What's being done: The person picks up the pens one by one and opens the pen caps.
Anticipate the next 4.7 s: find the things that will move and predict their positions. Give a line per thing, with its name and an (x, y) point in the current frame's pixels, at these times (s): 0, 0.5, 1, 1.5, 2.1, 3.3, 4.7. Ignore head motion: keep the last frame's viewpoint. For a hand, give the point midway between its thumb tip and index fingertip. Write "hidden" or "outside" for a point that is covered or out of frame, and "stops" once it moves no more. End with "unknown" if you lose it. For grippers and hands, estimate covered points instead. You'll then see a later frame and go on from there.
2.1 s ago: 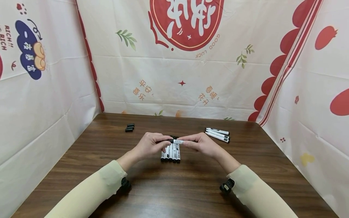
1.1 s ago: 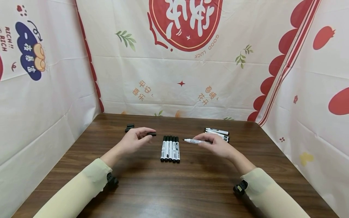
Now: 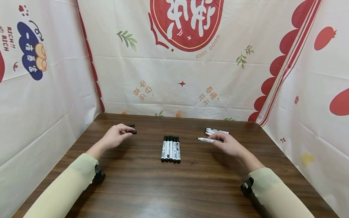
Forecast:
white marker pen: (209, 140) (212, 143) (214, 146) (215, 144) (217, 140) (218, 138) (218, 138)
right hand: (215, 141) (218, 144) (220, 146) (222, 145) (225, 141) stops

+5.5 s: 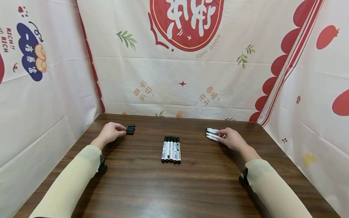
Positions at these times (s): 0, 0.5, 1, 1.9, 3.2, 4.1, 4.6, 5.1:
white marker pen: (178, 152) (178, 152) (178, 152) (178, 152) (178, 152) (178, 152) (179, 151) (186, 151)
left hand: (132, 132) (135, 131) (135, 132) (136, 133) (157, 147) (161, 150) stops
right hand: (222, 137) (223, 141) (224, 140) (225, 138) (207, 144) (189, 152) (185, 153) (190, 153)

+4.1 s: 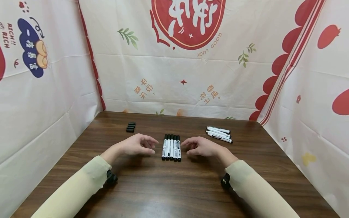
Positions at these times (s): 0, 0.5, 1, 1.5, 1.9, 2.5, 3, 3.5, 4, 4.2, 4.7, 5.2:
white marker pen: (179, 150) (179, 150) (186, 150) (195, 149) (202, 146) (190, 145) (183, 146) (184, 145) (184, 143) stops
black pen cap: (178, 137) (179, 137) (180, 139) (184, 141) (189, 145) (178, 144) (169, 146) (169, 144) (169, 142) stops
left hand: (162, 148) (162, 149) (161, 149) (163, 149) (164, 147) (169, 146) (175, 147) (178, 145) stops
right hand: (190, 150) (186, 151) (190, 152) (202, 150) (205, 145) (194, 144) (187, 145) (185, 145) (184, 143) stops

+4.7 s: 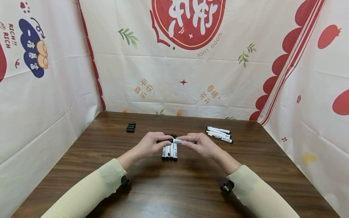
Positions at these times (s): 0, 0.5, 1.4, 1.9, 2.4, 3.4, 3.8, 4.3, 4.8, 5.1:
white marker pen: (184, 142) (184, 142) (184, 141) (183, 140) (184, 139) (194, 140) (197, 140) (205, 140) (211, 142) (213, 144)
black pen cap: (170, 140) (170, 140) (170, 140) (170, 140) (170, 139) (161, 135) (154, 133) (144, 131) (136, 132) (132, 135)
left hand: (178, 142) (178, 142) (178, 141) (176, 140) (178, 139) (168, 136) (160, 134) (151, 131) (141, 132) (137, 136)
right hand: (184, 141) (184, 142) (185, 141) (184, 139) (185, 139) (198, 140) (203, 141) (211, 141) (218, 142) (219, 145)

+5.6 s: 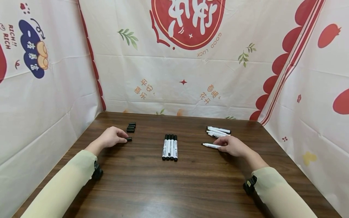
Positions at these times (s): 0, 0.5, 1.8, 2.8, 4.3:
white marker pen: (215, 147) (216, 145) (218, 139) stops
left hand: (133, 140) (133, 137) (133, 133) (133, 133) (142, 136)
right hand: (222, 147) (225, 146) (228, 141) (229, 141) (219, 143)

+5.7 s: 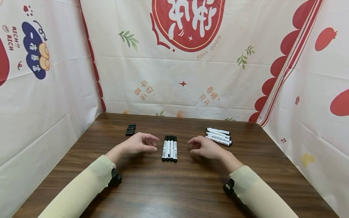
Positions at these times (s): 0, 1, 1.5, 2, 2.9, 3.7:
white marker pen with black cap: (175, 149) (175, 149) (176, 149) (181, 151) (193, 149) (194, 143)
right hand: (195, 147) (184, 151) (185, 152) (187, 153) (199, 152) (199, 143)

